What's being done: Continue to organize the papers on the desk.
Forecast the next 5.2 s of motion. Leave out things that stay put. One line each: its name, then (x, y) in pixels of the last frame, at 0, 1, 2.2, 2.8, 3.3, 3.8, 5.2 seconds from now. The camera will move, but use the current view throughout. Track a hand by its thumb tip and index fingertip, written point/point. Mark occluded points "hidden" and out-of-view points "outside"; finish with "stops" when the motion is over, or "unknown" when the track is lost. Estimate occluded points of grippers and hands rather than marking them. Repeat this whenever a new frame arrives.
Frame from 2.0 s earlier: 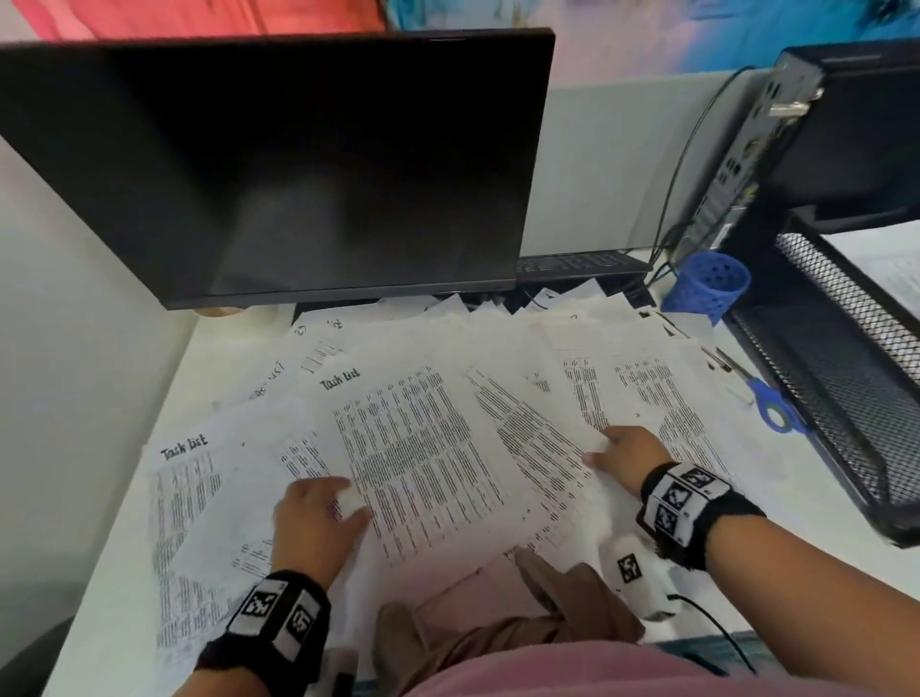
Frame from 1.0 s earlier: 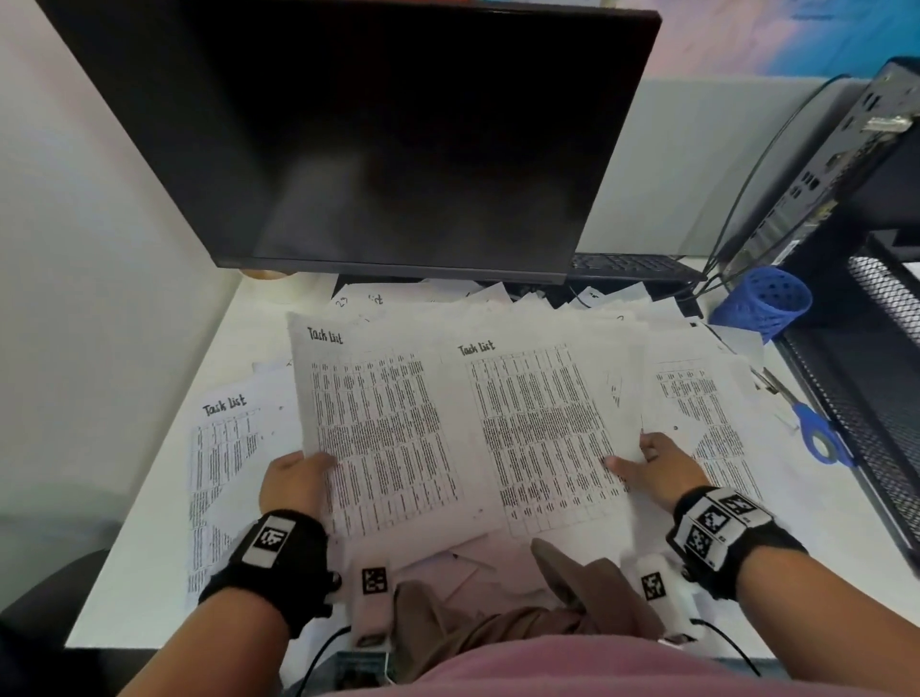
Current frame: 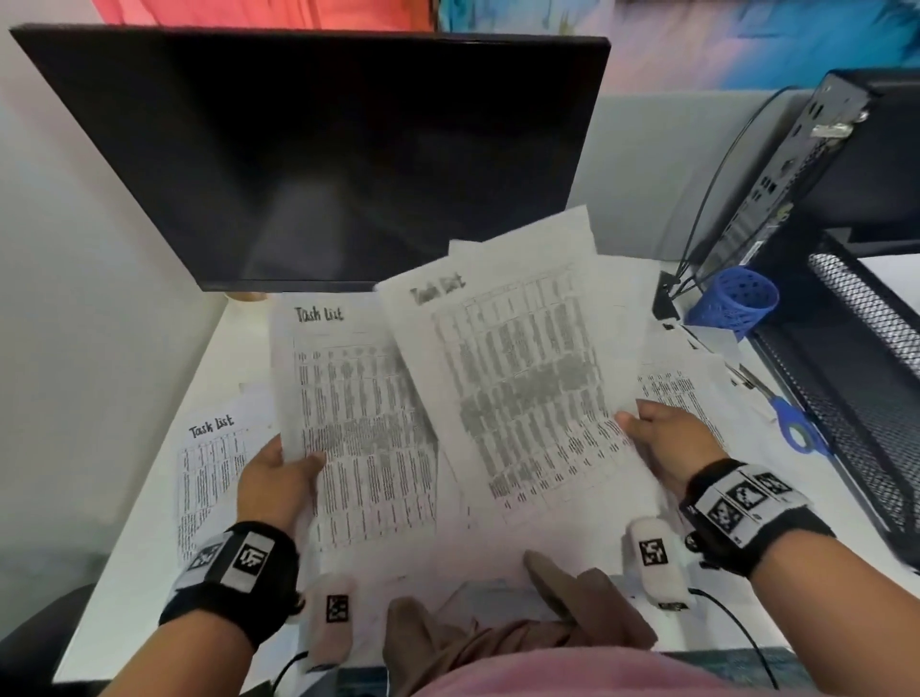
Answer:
stack of printed papers headed Task List: (482, 410) (490, 467) (488, 467) (507, 470) (452, 442) (365, 457) (455, 404)
left hand: (321, 454)/(320, 433) (443, 508)/(434, 496) (455, 497)/(434, 422) (462, 541)/(461, 509) (384, 471)/(376, 448) (298, 497)/(279, 504) (376, 396)/(369, 426)
right hand: (609, 409)/(604, 411) (646, 473)/(674, 438) (614, 448)/(624, 442) (623, 433)/(619, 436) (571, 462)/(551, 452) (479, 450)/(489, 440) (599, 452)/(604, 438)

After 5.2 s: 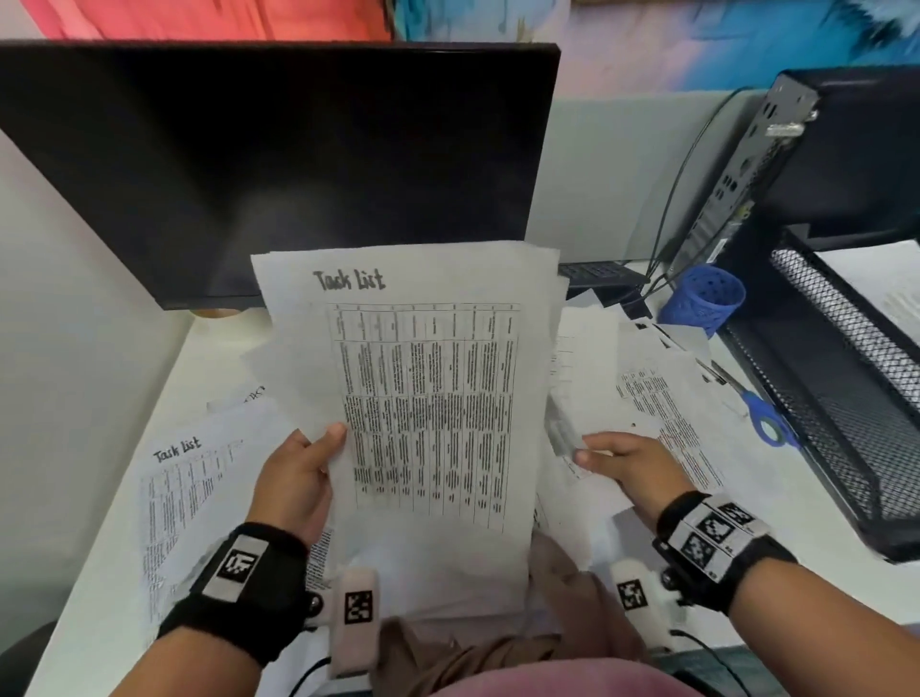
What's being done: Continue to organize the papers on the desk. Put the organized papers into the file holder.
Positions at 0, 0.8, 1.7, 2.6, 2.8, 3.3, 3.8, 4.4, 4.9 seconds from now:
stack of printed papers headed Task List: (424, 417) (474, 425) (499, 296) (482, 324) (476, 329) (492, 337) (501, 327) (502, 339) (559, 343)
left hand: (343, 413)/(336, 445) (373, 407)/(372, 388) (380, 326)/(361, 289) (439, 350)/(409, 308) (433, 347)/(403, 306) (411, 333)/(401, 301) (448, 367)/(402, 311) (430, 367)/(426, 350) (478, 370)/(490, 364)
right hand: (572, 458)/(577, 443) (583, 367)/(572, 307) (584, 319)/(599, 284) (568, 241)/(568, 176) (559, 249)/(555, 187) (578, 316)/(589, 275) (576, 353)/(586, 306) (570, 391)/(584, 358) (682, 415)/(667, 383)

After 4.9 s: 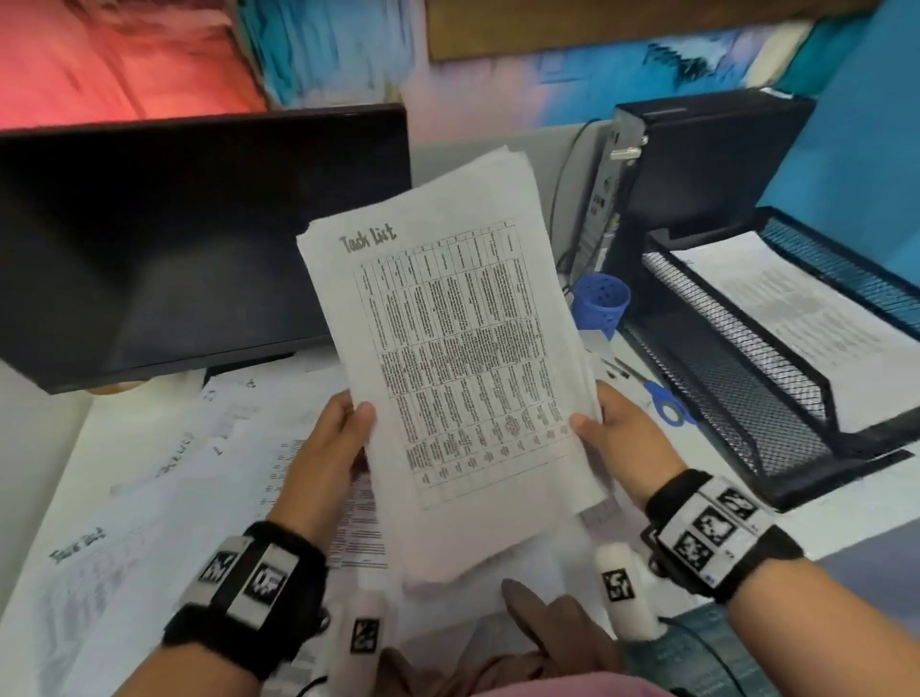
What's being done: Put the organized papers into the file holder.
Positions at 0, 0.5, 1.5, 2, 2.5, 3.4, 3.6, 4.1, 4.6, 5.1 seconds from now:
stack of printed papers headed Task List: (453, 366) hidden hidden hidden (608, 291) stops
bunch of printed papers with red lettering: (362, 532) (362, 532) (362, 532) (362, 532) (362, 532) (376, 525) (380, 517) (296, 550) (303, 504) (333, 462)
printed sheet headed Admin: (450, 518) (450, 518) (450, 518) (450, 518) (450, 518) (431, 435) (436, 429) (479, 439) (490, 426) (449, 389)

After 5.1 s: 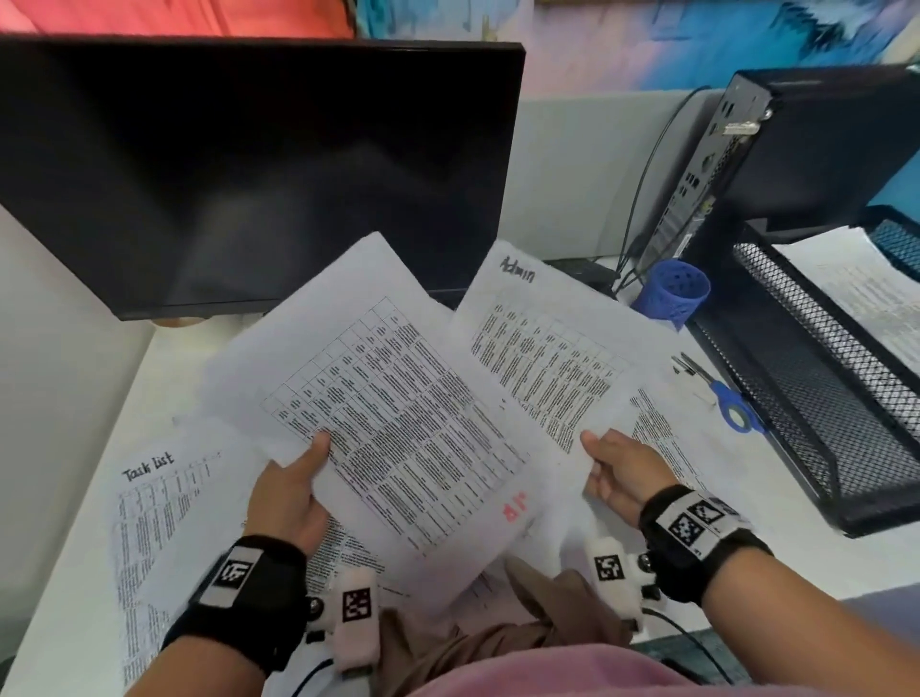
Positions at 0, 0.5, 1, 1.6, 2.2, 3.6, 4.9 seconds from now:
bunch of printed papers with red lettering: (395, 424) (412, 486) (449, 461) (586, 451) (575, 462) (578, 466) (490, 417)
printed sheet headed Admin: (553, 366) (547, 442) hidden hidden hidden hidden hidden
left hand: (333, 446)/(326, 434) (358, 436)/(343, 412) (397, 414)/(370, 396) (372, 503)/(389, 443) (393, 496)/(421, 441) (400, 457)/(372, 428) (378, 397)/(382, 381)
right hand: (583, 436)/(605, 450) (569, 432)/(586, 446) (495, 446)/(519, 408) (652, 461)/(651, 455) (640, 474)/(632, 462) (634, 488)/(631, 485) (539, 421)/(555, 391)

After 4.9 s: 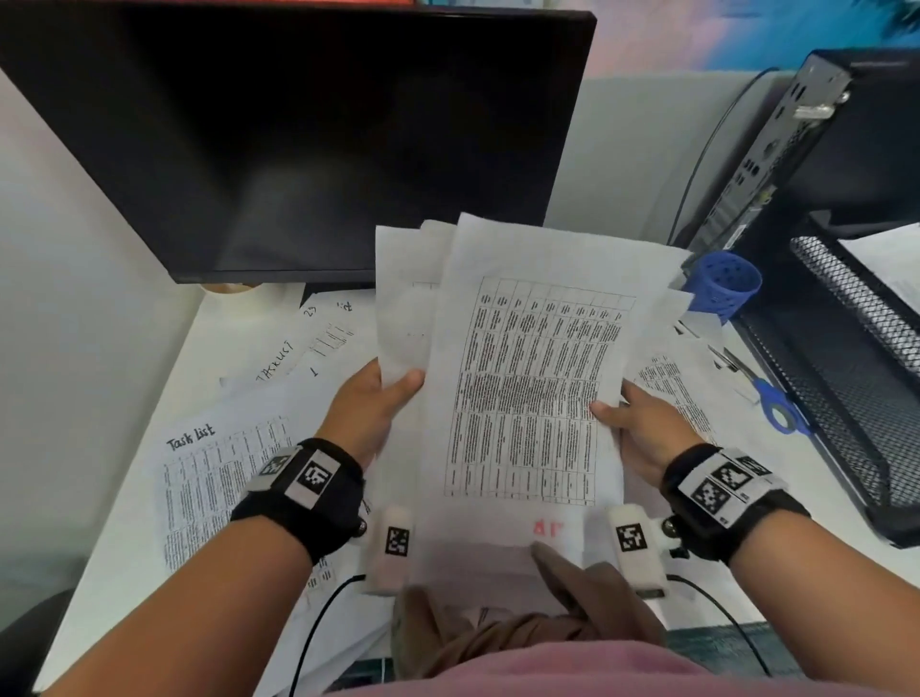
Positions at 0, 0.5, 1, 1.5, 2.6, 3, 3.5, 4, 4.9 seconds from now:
bunch of printed papers with red lettering: (529, 395) (487, 446) (468, 450) (487, 474) (447, 451) (484, 449) (486, 445) (491, 411) (569, 463)
printed sheet headed Task List: (216, 496) (216, 496) (216, 496) (216, 496) (216, 496) (216, 496) (216, 496) (216, 496) (293, 492)
left hand: (421, 368)/(424, 353) (439, 402)/(436, 399) (414, 460)/(416, 427) (413, 492)/(431, 458) (399, 424)/(385, 429) (430, 395)/(430, 374) (426, 388)/(423, 363) (419, 390)/(413, 367) (308, 484)/(239, 462)
right hand: (577, 404)/(593, 377) (556, 442)/(590, 385) (610, 398)/(640, 389) (609, 423)/(610, 425) (705, 365)/(715, 355) (635, 357)/(632, 357) (619, 354)/(599, 349) (563, 402)/(557, 382) (632, 455)/(639, 457)

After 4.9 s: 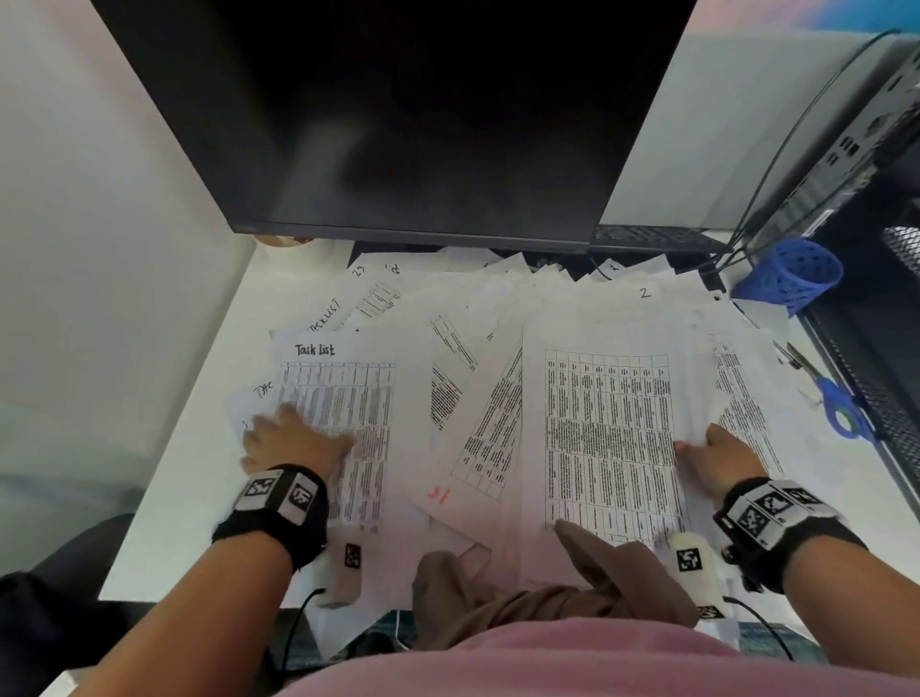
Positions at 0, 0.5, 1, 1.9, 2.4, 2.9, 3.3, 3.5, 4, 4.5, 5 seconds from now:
printed sheet headed Task List: (338, 446) (317, 447) (301, 375) (606, 276) (740, 266) (745, 283) (724, 272) (746, 253) (748, 243) (690, 254) (641, 235)
left hand: (350, 440)/(286, 412) (289, 430)/(235, 434) (225, 332)/(232, 327) (448, 249)/(450, 238) (521, 255)/(488, 195) (545, 272)/(521, 219) (517, 246)/(524, 231) (537, 229)/(534, 190) (560, 288)/(518, 237) (525, 294)/(517, 271) (513, 281)/(506, 249)
right hand: (680, 444)/(687, 447) (678, 443)/(688, 454) (678, 444)/(686, 452) (706, 305)/(684, 308) (714, 300)/(773, 251) (797, 202)/(788, 143) (746, 238)/(815, 172) (735, 265)/(739, 229) (731, 223)/(870, 106) (739, 225)/(829, 113) (692, 353)/(704, 319)

